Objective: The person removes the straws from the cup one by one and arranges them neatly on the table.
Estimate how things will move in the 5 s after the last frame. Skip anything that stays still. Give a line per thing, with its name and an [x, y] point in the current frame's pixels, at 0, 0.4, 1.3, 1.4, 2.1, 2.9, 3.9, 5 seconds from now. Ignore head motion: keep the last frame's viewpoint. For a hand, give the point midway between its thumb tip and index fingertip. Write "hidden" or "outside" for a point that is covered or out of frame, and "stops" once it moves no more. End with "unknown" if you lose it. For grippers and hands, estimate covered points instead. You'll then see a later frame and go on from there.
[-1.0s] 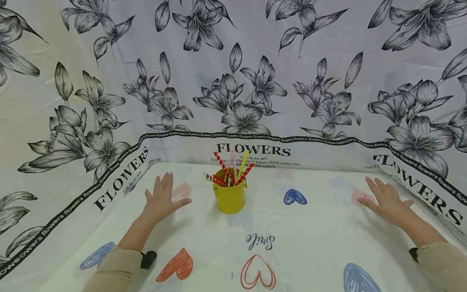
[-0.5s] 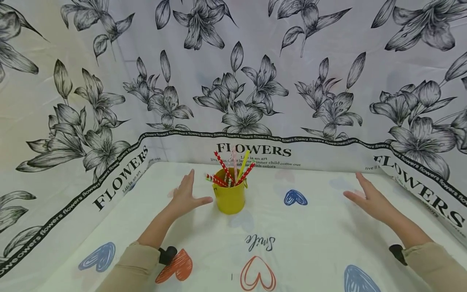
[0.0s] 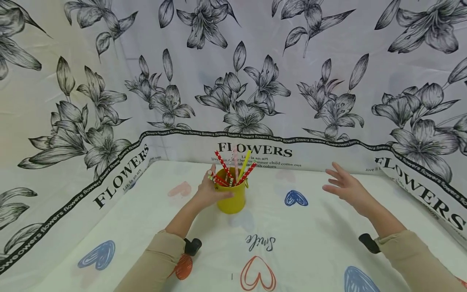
green and white striped straw: hidden hidden hidden hidden hidden hidden [266, 161] [287, 178]
left hand: [219, 178] [226, 176] stops
right hand: [325, 173] [304, 170] [266, 167] [262, 166] [243, 169] [242, 176] [270, 151] [281, 157]

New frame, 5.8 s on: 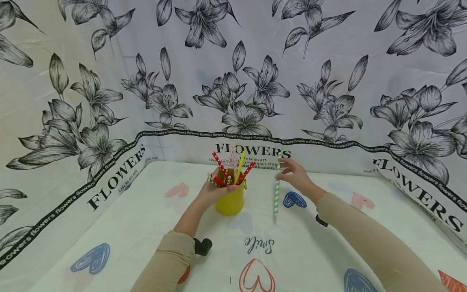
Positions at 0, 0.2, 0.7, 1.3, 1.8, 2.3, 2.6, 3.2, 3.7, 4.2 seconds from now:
green and white striped straw: [277, 187] [274, 184] [265, 185] [262, 187] [264, 189] [267, 191] stops
right hand: [272, 168] [270, 168] [263, 168] [259, 178] [259, 187] [258, 190] unknown

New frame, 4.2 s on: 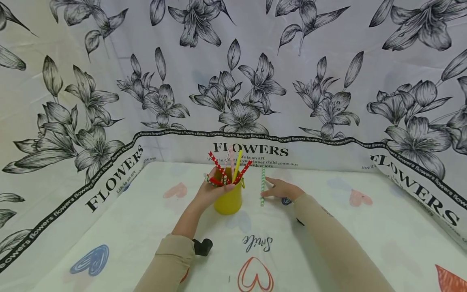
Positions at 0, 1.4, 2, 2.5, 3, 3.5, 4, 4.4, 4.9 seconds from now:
red straw with white dots: [242, 174] [242, 174] [242, 174] [249, 171] [264, 162] [281, 164] [287, 170] [285, 174] [278, 182]
right hand: [258, 186] [242, 166] [239, 165] [253, 155] [275, 145] [290, 146] [284, 154] [280, 160] [272, 167]

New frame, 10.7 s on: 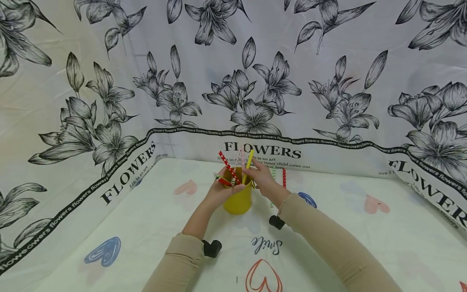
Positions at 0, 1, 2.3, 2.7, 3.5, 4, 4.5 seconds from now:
yellow straw: [247, 168] [258, 167] [298, 168] [304, 177] [299, 186] [296, 190] [296, 194]
right hand: [242, 162] [254, 156] [298, 150] [299, 160] [291, 172] [288, 179] [287, 183]

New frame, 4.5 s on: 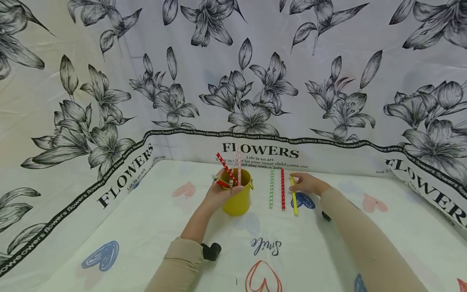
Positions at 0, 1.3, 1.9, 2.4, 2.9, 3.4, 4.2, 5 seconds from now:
pale pink straw: [239, 166] [239, 166] [239, 166] [239, 166] [239, 166] [239, 166] [239, 167] [251, 167]
right hand: [285, 183] [285, 189] [286, 188] [290, 189] [285, 186] [261, 172] [235, 159] [248, 153]

